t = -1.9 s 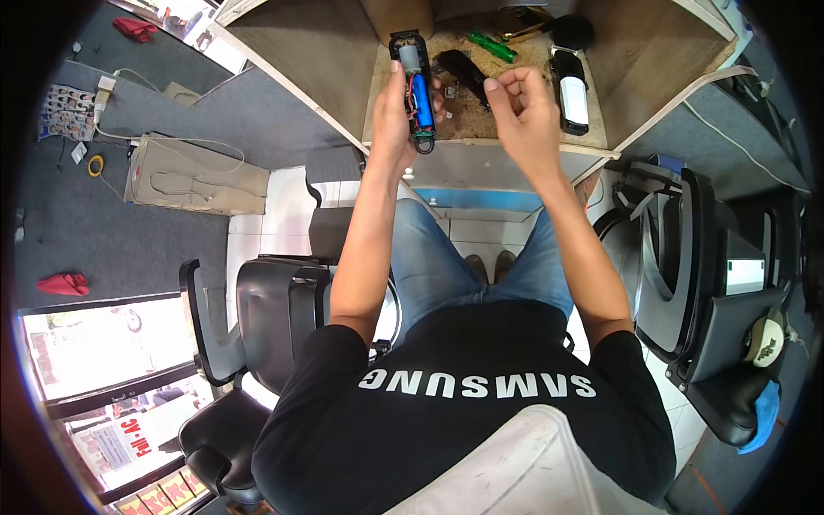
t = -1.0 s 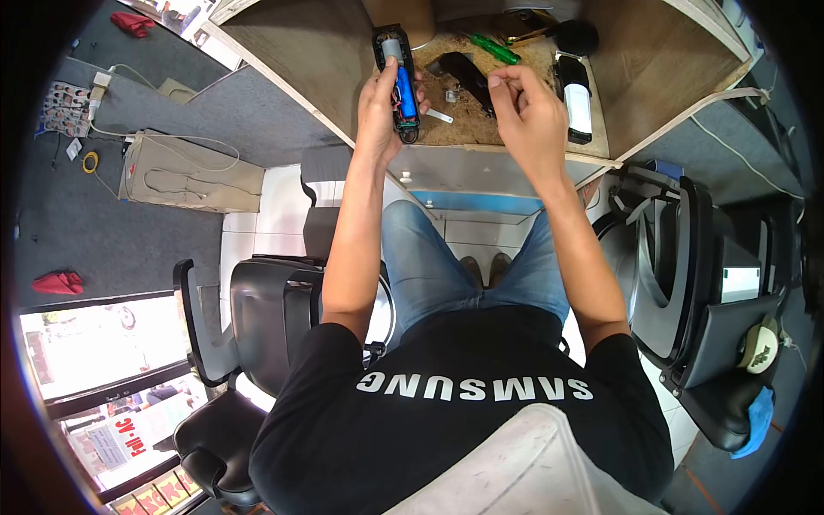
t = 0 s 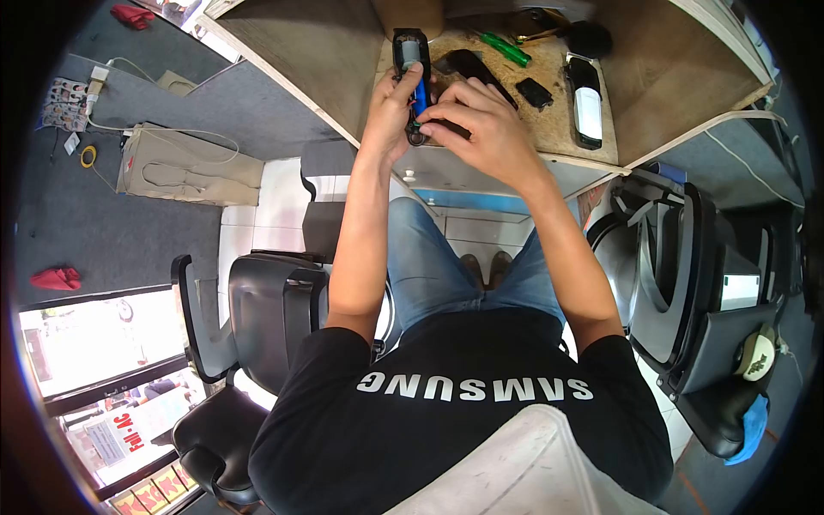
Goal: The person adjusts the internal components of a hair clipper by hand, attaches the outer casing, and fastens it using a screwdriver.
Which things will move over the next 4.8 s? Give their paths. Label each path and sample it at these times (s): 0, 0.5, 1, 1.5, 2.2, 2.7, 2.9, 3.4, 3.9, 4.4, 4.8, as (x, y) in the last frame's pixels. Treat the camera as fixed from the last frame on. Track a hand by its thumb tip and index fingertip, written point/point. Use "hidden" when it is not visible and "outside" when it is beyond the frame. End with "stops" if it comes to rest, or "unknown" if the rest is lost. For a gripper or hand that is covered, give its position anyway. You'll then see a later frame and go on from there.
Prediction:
open hair clipper body with blue battery: (413, 85) (418, 85) (427, 86) (425, 88) (424, 88) (426, 88) (436, 109) (470, 174) (477, 180) (496, 179) (497, 182)
left hand: (416, 62)/(426, 74) (413, 59)/(432, 75) (414, 63)/(445, 81) (415, 64)/(444, 79) (408, 63)/(440, 74) (409, 70)/(443, 70) (417, 84)/(460, 97) (450, 159)/(490, 153) (470, 218)/(487, 147) (471, 176)/(506, 151) (468, 179)/(506, 158)
right hand: (430, 133)/(430, 120) (430, 135)/(437, 122) (433, 135)/(440, 123) (435, 132)/(443, 118) (437, 128)/(443, 112) (437, 136)/(443, 121) (450, 161)/(451, 147) (478, 227)/(479, 211) (488, 231)/(493, 216) (499, 236)/(507, 218) (501, 239)/(508, 226)

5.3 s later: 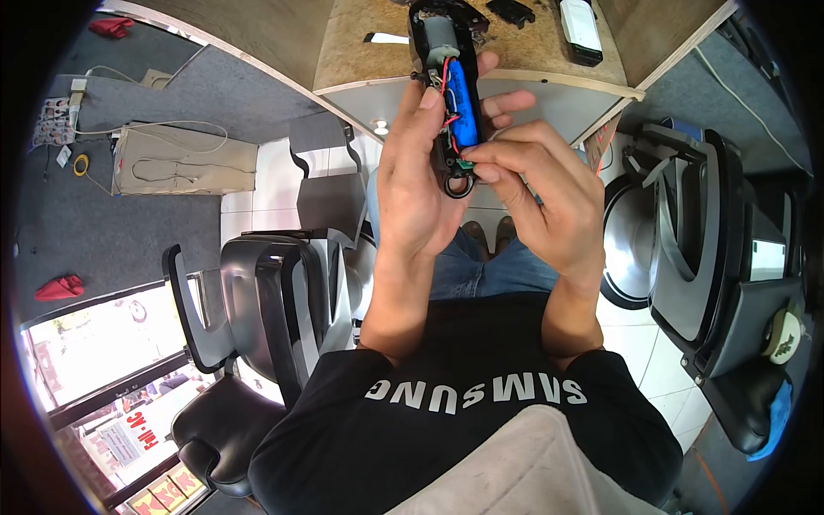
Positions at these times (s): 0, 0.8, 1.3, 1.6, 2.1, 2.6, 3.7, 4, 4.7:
open hair clipper body with blue battery: (451, 93) (449, 99) (452, 104) (456, 106) (447, 96) (455, 99) (479, 102) (469, 106) (449, 101)
left hand: (415, 87)/(467, 53) (427, 98)/(461, 59) (432, 99)/(464, 64) (431, 98)/(472, 70) (414, 101)/(463, 53) (424, 99)/(469, 52) (452, 110)/(490, 74) (444, 103)/(488, 78) (429, 97)/(474, 73)
right hand: (478, 169)/(479, 152) (481, 178)/(479, 164) (481, 195)/(476, 187) (480, 196)/(477, 188) (467, 193)/(476, 165) (471, 192)/(477, 171) (487, 194)/(501, 184) (488, 186)/(488, 171) (479, 175)/(481, 147)

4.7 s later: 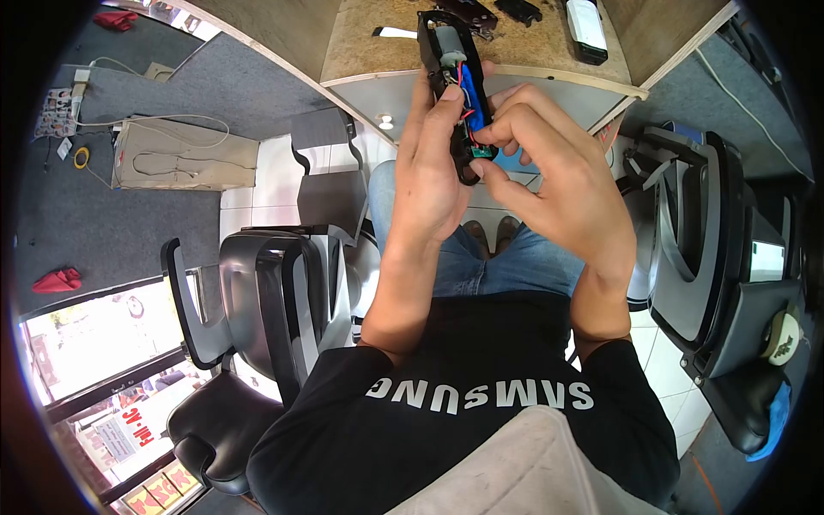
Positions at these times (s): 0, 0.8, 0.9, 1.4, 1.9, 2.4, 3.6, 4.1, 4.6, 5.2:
open hair clipper body with blue battery: (461, 93) (415, 88) (414, 88) (409, 87) (394, 88) (401, 88) (428, 87) (437, 86) (436, 86) (449, 89)
left hand: (440, 88)/(484, 67) (404, 98)/(385, 34) (403, 99)/(384, 35) (393, 103)/(376, 43) (392, 109)/(359, 48) (390, 108)/(380, 50) (473, 149)/(427, 39) (463, 139)/(448, 40) (462, 130)/(446, 51) (461, 123)/(461, 58)
right hand: (489, 167)/(492, 139) (462, 180)/(492, 153) (460, 180)/(494, 153) (458, 180)/(489, 159) (461, 180)/(483, 161) (459, 175)/(479, 163) (463, 156)/(483, 131) (462, 165)/(485, 134) (455, 155)/(481, 122) (483, 162)/(488, 141)

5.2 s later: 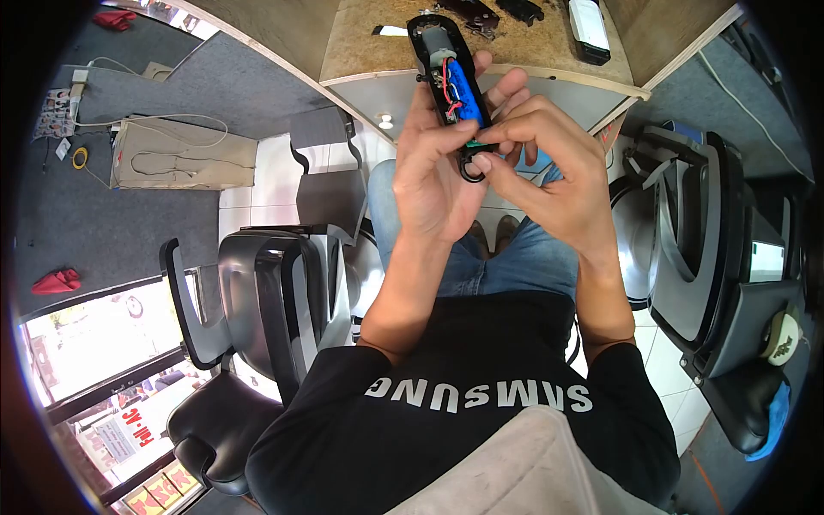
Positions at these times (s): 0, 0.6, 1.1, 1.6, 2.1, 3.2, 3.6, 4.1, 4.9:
open hair clipper body with blue battery: (451, 89) (451, 96) (448, 97) (455, 98) (446, 94) (453, 97) (454, 97) (424, 97) (432, 99)
left hand: (463, 123)/(462, 57) (445, 100)/(460, 67) (453, 106)/(461, 66) (460, 104)/(469, 68) (447, 108)/(455, 64) (444, 104)/(468, 65) (422, 104)/(462, 62) (380, 121)/(423, 46) (394, 125)/(420, 40)
right hand: (485, 163)/(490, 141) (488, 166)/(482, 151) (487, 173)/(486, 153) (491, 169)/(493, 148) (485, 173)/(498, 161) (493, 171)/(492, 160) (495, 180)/(495, 173) (475, 190)/(490, 192) (495, 199)/(484, 171)

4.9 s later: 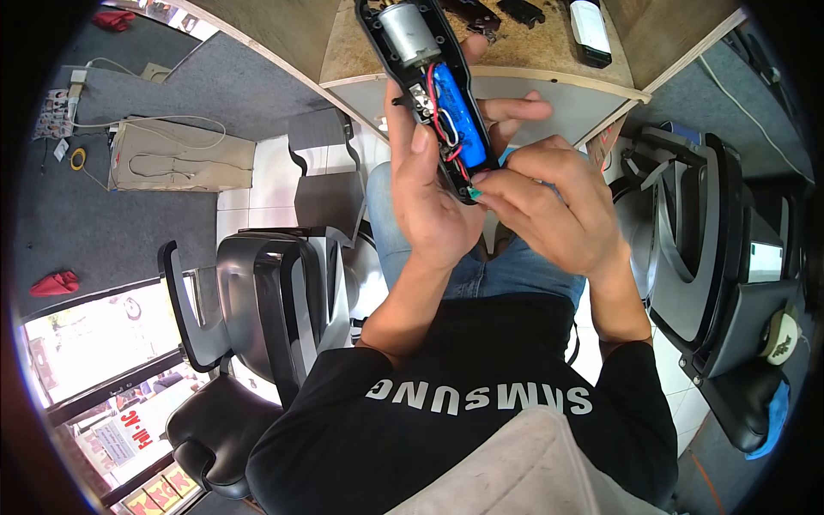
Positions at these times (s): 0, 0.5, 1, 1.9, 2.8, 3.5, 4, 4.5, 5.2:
open hair clipper body with blue battery: (436, 102) (460, 101) (468, 103) (469, 104) (461, 106) (464, 104) (461, 105) (455, 100) (449, 92)
left hand: (399, 128)/(424, 42) (448, 112)/(436, 42) (452, 113)/(454, 45) (456, 116)/(463, 50) (443, 99)/(472, 75) (443, 99)/(475, 75) (440, 100)/(472, 74) (438, 100)/(466, 68) (442, 102)/(458, 52)
right hand: (498, 202)/(488, 175) (501, 201)/(505, 168) (503, 197)/(508, 176) (496, 194)/(509, 191) (505, 164)/(508, 154) (503, 171)/(507, 159) (504, 170)/(508, 159) (502, 169)/(506, 155) (498, 175)/(501, 159)

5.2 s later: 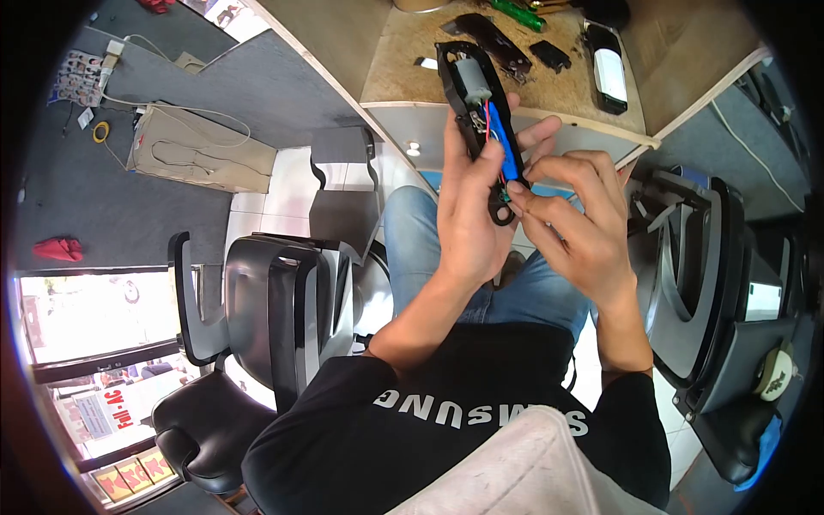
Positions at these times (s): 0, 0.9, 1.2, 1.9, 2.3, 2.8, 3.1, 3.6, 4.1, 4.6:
open hair clipper body with blue battery: (485, 129) (483, 114) (477, 110) (522, 82) (476, 72) (388, 26) (413, 19) (417, 17) (426, 25) (421, 17)
dark glossy clipper cover: (494, 42) (494, 42) (494, 42) (494, 42) (494, 42) (494, 42) (492, 39) (507, 24) (437, 4) outside
left hand: (481, 137)/(496, 94) (522, 206)/(462, 70) (505, 188)/(431, 68) (527, 162)/(501, 77) (492, 132)/(490, 68) (405, 62)/(409, 32) (431, 54)/(431, 29) (437, 56)/(427, 21) (447, 65)/(408, 13) (451, 59)/(414, 11)
right hand: (520, 207)/(524, 193) (515, 198)/(525, 165) (508, 193)/(504, 171) (529, 157)/(528, 128) (517, 139)/(506, 116) (543, 98)/(542, 79) (496, 51)/(519, 38) (515, 37)/(535, 26) (452, 37)/(472, 16) (449, 30)/(472, 11)

